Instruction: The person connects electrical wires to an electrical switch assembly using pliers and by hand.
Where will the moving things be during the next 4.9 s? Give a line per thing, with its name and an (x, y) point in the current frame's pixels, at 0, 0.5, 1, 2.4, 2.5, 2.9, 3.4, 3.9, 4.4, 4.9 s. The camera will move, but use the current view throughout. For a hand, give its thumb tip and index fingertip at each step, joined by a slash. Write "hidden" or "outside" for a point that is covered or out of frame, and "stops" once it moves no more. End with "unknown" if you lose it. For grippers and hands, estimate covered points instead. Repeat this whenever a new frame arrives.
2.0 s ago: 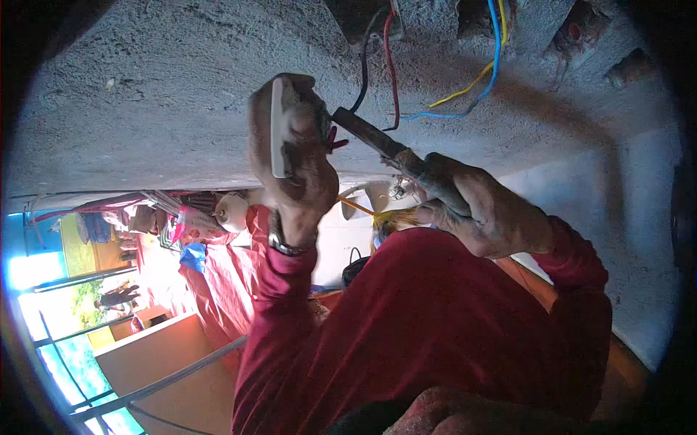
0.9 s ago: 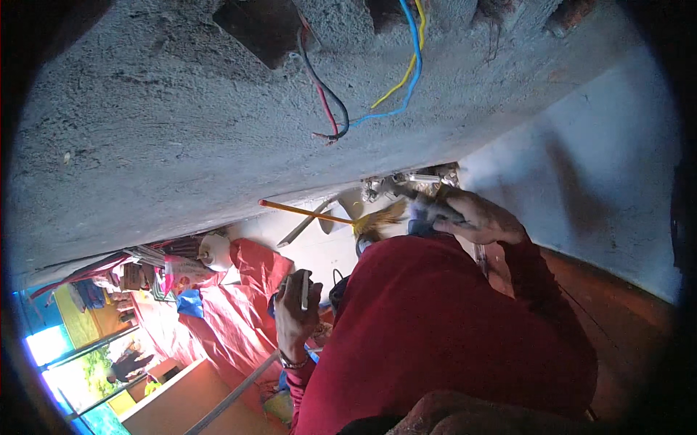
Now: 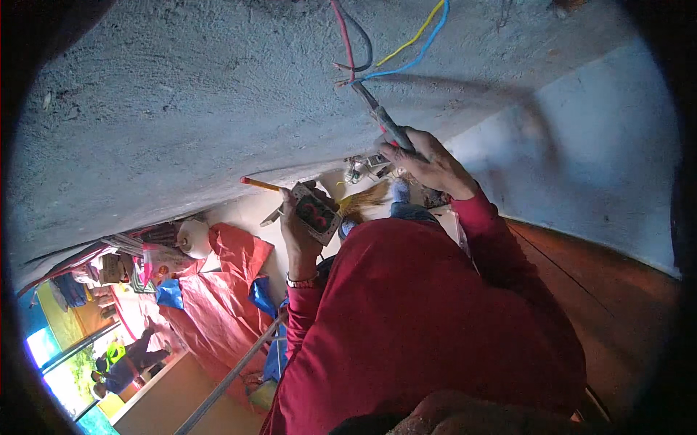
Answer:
white electrical switch assembly: (314, 213) (307, 201) (306, 173) (303, 158) (301, 158) (295, 168) (311, 155) (332, 161) (336, 161) (289, 150)
pliers: (389, 124) (393, 146) (389, 177) (393, 175) (392, 175) (388, 178) (387, 173) (392, 173) (395, 170) (384, 172)
blue wire: (420, 57) (439, 53) (422, 80) (422, 84) (422, 84) (416, 85) (413, 83) (421, 82) (427, 69) (411, 67)
left hand: (279, 192)/(312, 182) (260, 193)/(304, 166) (253, 166)/(306, 133) (249, 172)/(287, 123) (249, 174)/(281, 123) (291, 196)/(271, 126) (255, 143)/(311, 117) (287, 133)/(342, 125) (295, 133)/(344, 126) (263, 146)/(280, 115)
right hand: (384, 150)/(383, 144) (396, 175)/(405, 163) (407, 204)/(411, 185) (413, 205)/(408, 175) (411, 207)/(405, 176) (404, 211)/(401, 182) (411, 204)/(401, 169) (414, 199)/(411, 173) (419, 196)/(416, 169) (406, 205)/(400, 182)

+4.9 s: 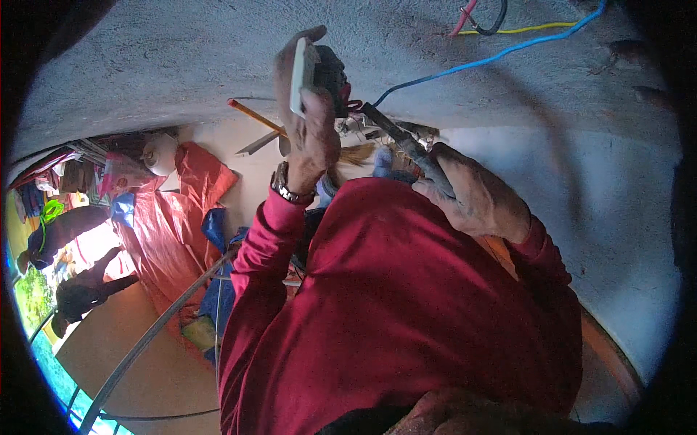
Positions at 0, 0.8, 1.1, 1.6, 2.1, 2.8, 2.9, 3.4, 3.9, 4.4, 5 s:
white electrical switch assembly: (318, 80) (341, 77) (346, 72) (343, 71) (348, 68) (347, 72) (349, 69) (349, 71) (349, 69) (339, 61) (355, 105)
pliers: (411, 146) (411, 139) (415, 128) (414, 124) (418, 121) (412, 121) (411, 120) (410, 119) (407, 117) (399, 116) (429, 140)
blue wire: (497, 57) (482, 49) (500, 64) (502, 62) (510, 66) (500, 56) (500, 53) (494, 52) (490, 48) (473, 47) (462, 62)
left hand: (294, 64)/(319, 38) (317, 35)/(343, 43) (321, 25)/(347, 46) (327, 26)/(346, 43) (335, 25)/(354, 40) (323, 24)/(352, 36) (327, 24)/(353, 38) (336, 24)/(355, 38) (337, 20)/(350, 40) (317, 18)/(337, 32) (324, 54)/(374, 72)
right hand: (423, 190)/(424, 163) (423, 176)/(424, 141) (434, 165)/(440, 135) (434, 163)/(440, 129) (441, 156)/(445, 126) (438, 152)/(434, 127) (437, 151)/(436, 126) (429, 152)/(429, 128) (425, 147)/(427, 124) (423, 144)/(424, 125) (427, 169)/(430, 158)

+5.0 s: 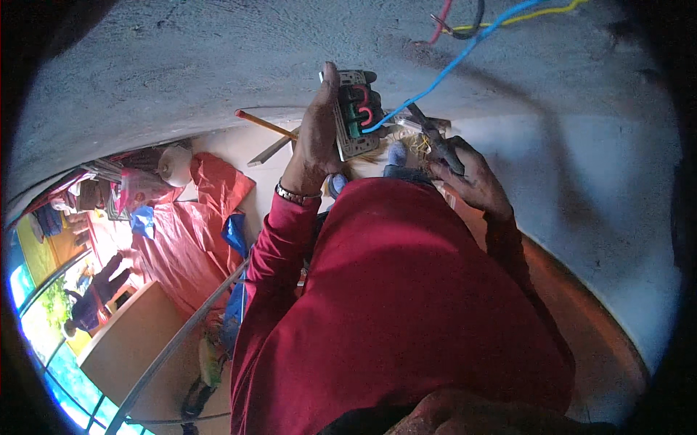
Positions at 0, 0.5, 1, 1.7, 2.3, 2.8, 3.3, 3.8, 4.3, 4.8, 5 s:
white electrical switch assembly: (355, 113) (355, 122) (360, 129) (362, 109) (430, 90) stops
pliers: (435, 138) (436, 151) (456, 125) (488, 92) (520, 68) (557, 26) (570, 31) (580, 48) (566, 23) (597, 47) (614, 55)
blue wire: (457, 59) (385, 70) (443, 16) outside (551, 28) stops
black wire: (478, 20) (478, 20) (478, 20) (478, 20) (478, 20) outside outside outside outside outside outside
left hand: (317, 67)/(371, 77) (318, 70)/(398, 87) (333, 89)/(377, 91) (344, 101)/(367, 95) (437, 72)/outside outside outside outside outside outside outside
right hand: (434, 168)/(437, 156) (430, 181)/(432, 171) (441, 155)/(449, 141) (470, 125)/(482, 116) (502, 102)/(505, 86) (531, 65)/(529, 49) (545, 71)/(544, 78) (557, 75)/(564, 82) (543, 45)/(556, 42) (590, 92)/(616, 73) (601, 94)/(622, 71)

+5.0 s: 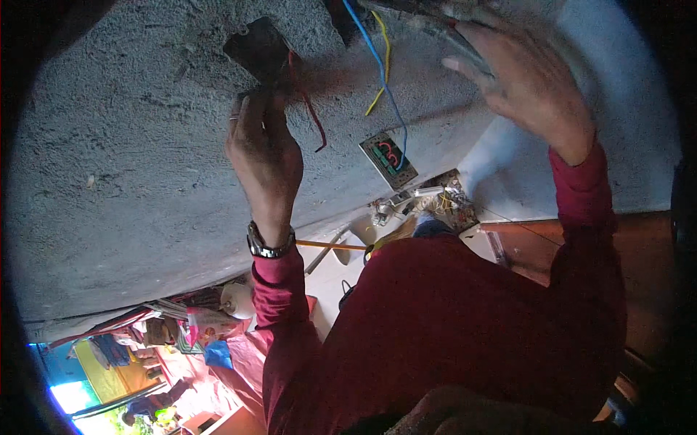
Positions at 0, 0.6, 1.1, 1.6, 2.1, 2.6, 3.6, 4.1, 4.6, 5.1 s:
pliers: (444, 30) (408, 64) (399, 56) (410, 56) (453, 47) (421, 91) (405, 59) (416, 50) (524, 99) (495, 108)
black wire: (277, 78) (282, 78) (276, 83) (290, 83) (374, 12) (381, 10) (368, 16) (382, 17) (460, 69) (441, 80)
left hand: (274, 98)/(274, 89) (275, 102)/(275, 98) (273, 100)/(273, 96) (295, 108)/(293, 106) (282, 80)/(291, 70) (285, 79)/(293, 69) (285, 91)/(280, 76) (292, 98)/(294, 73) (370, 203)/(367, 202) (364, 146)/(400, 142)
right hand: (464, 67)/(458, 33) (408, 110)/(421, 89) (399, 93)/(417, 83) (421, 97)/(433, 78) (466, 97)/(471, 69) (420, 128)/(429, 95) (412, 98)/(414, 57) (425, 88)/(433, 61) (542, 137)/(545, 102) (499, 148)/(502, 112)

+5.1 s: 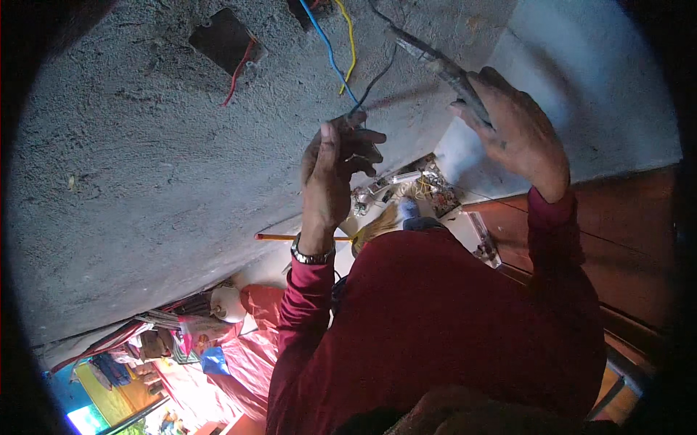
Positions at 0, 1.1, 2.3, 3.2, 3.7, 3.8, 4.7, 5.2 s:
pliers: (453, 76) (388, 103) (370, 35) (378, 35) (395, 37) (391, 36) (407, 22) (391, 52)
black wire: (393, 52) (347, 70) (354, 57) stops
red wire: (237, 72) (237, 72) (250, 56) (251, 49) (318, 10) (323, 6) (321, 3) outside
left hand: (323, 124)/(360, 119) (361, 153)/(374, 154) (243, 97)/(237, 87) (229, 88)/(239, 57) (244, 77)/(241, 66) (243, 81)/(240, 74) (247, 76)/(242, 72) (239, 67)/(247, 57)
right hand: (460, 115)/(460, 80) (391, 140)/(382, 124) (376, 71)/(388, 49) (390, 72)/(402, 51) (415, 70)/(417, 43) (414, 73)/(414, 44) (434, 63)/(426, 28) (396, 90)/(417, 75)

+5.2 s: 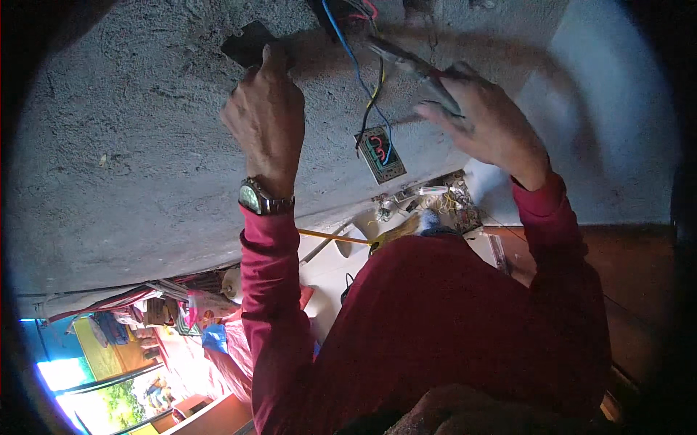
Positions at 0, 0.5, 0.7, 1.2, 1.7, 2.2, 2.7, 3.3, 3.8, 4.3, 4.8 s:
pliers: (423, 72) (430, 80) (462, 100) (412, 69) (411, 64) (429, 72) (549, 61) (491, 94) (458, 133) (439, 142) (421, 159)
red wire: (368, 11) (365, 6) (372, 4) (374, 7) (375, 6) (385, 9) (425, 29) (405, 36) (384, 88) stops
left hand: (274, 71)/(282, 61) (270, 70)/(280, 64) (272, 67)/(284, 60) (274, 66)/(285, 59) (277, 63)/(287, 56) (273, 71)/(272, 57) (352, 122)/(348, 102) (400, 114)/(397, 103) (381, 151)/(400, 149) (387, 137)/(401, 143) (380, 146)/(392, 152)
right hand: (423, 111)/(446, 98) (435, 131)/(450, 109) (459, 131)/(448, 121) (411, 103)/(426, 94) (387, 83)/(408, 70) (412, 97)/(437, 94) (558, 91)/(553, 49) (499, 131)/(504, 103) (446, 160)/(445, 154) (430, 176)/(431, 163) (422, 195)/(428, 172)

